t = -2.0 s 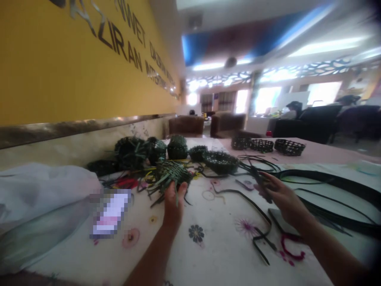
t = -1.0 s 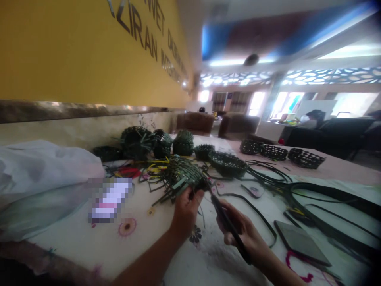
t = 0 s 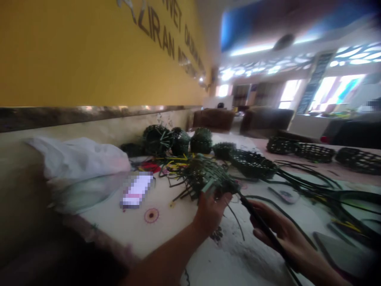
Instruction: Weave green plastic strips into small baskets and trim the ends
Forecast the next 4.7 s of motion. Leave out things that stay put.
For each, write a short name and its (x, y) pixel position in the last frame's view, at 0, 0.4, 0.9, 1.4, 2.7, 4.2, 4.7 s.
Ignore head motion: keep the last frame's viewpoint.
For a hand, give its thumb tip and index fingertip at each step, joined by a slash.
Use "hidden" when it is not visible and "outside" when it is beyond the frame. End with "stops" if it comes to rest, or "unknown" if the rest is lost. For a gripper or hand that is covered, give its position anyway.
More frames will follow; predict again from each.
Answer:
left hand: (232, 192)/(234, 184) (230, 191)/(232, 183) (230, 190)/(229, 184) (233, 193)/(232, 185) (225, 182)/(221, 176) (232, 187)/(231, 182) (231, 187)/(230, 181)
right hand: (250, 227)/(243, 202) (249, 227)/(242, 206) (257, 224)/(251, 198) (261, 225)/(254, 197) (245, 226)/(240, 203) (248, 233)/(236, 203) (247, 232)/(237, 204)

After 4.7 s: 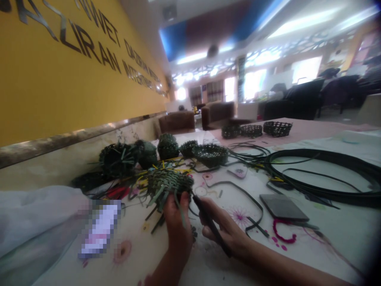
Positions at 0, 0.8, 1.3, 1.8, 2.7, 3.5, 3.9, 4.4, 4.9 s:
half-woven green strip basket: (170, 186) (170, 187) (168, 186) (171, 183) (173, 184) (192, 191) (222, 194) (218, 196) (217, 197)
black-handled scissors: (206, 216) (209, 217) (214, 207) (214, 205) (217, 205) (226, 186) hidden hidden hidden
left hand: (185, 191)/(185, 184) (185, 190)/(186, 186) (180, 189)/(179, 182) (187, 191)/(185, 185) (189, 192)/(188, 186) (200, 190)/(200, 185) (224, 184)/(221, 177) (214, 189)/(214, 187) (214, 190)/(210, 193)
right hand: (202, 229)/(194, 204) (203, 228)/(198, 209) (211, 222)/(201, 198) (216, 226)/(205, 198) (220, 227)/(209, 200) (220, 187)/(215, 174) (234, 194)/(220, 168) (227, 196)/(220, 171) (226, 196)/(220, 173)

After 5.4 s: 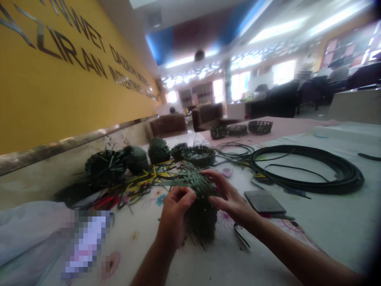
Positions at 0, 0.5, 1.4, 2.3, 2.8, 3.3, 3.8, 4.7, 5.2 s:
left hand: (194, 192)/(190, 195) (197, 192)/(191, 196) (201, 194)/(194, 200) (200, 193)/(194, 198) (201, 188)/(201, 182) (194, 188)/(191, 187) (194, 195)/(196, 190) (192, 194)/(192, 191) (185, 195)/(183, 191)
right hand: (207, 197)/(202, 175) (206, 198)/(202, 176) (211, 194)/(206, 175) (212, 193)/(205, 174) (212, 195)/(204, 174) (209, 194)/(204, 174) (208, 195)/(204, 175) (220, 190)/(209, 168) unknown

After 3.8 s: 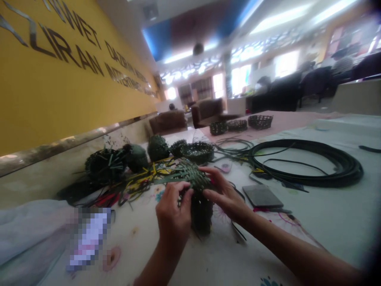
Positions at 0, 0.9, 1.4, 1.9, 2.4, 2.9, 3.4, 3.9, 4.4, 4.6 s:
left hand: (190, 191)/(192, 186) (188, 190)/(187, 187) (181, 191)/(179, 187) (182, 193)/(181, 189) (186, 192)/(185, 188) (187, 189)/(189, 187) (185, 189)/(186, 186) (185, 189)/(187, 186) (184, 190)/(187, 187) (183, 191)/(187, 192)
right hand: (203, 190)/(200, 171) (214, 185)/(204, 164) unknown

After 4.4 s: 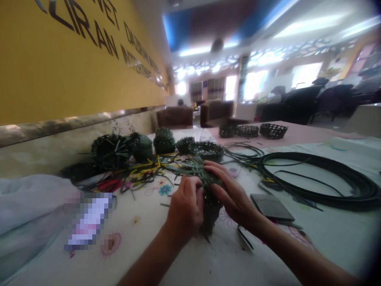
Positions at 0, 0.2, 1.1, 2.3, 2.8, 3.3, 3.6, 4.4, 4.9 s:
left hand: (200, 188)/(203, 186) (197, 190)/(203, 191) (199, 184)/(204, 182) (210, 187)/(205, 191) (207, 187)/(201, 191) (212, 185)/(204, 189) (211, 186)/(205, 189) (215, 183)/(213, 176) (214, 184)/(213, 180)
right hand: (212, 185)/(205, 170) (214, 182)/(206, 169) (220, 176)/(212, 165) (217, 182)/(210, 170) (217, 182)/(210, 171) (219, 182)/(211, 170) stops

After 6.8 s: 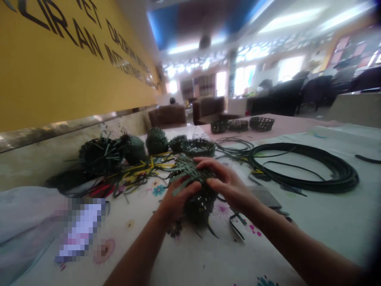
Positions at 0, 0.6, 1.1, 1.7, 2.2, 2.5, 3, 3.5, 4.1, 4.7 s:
half-woven green strip basket: (198, 191) (197, 190) (196, 190) (192, 192) stops
right hand: (208, 181)/(199, 171) (208, 179)/(201, 171) (209, 179)/(203, 171) (206, 182)/(200, 181) (208, 183)/(202, 182) (207, 183)/(203, 182) (206, 184)/(202, 179) (205, 181)/(202, 181) (203, 184)/(199, 185) (206, 181)/(201, 168)

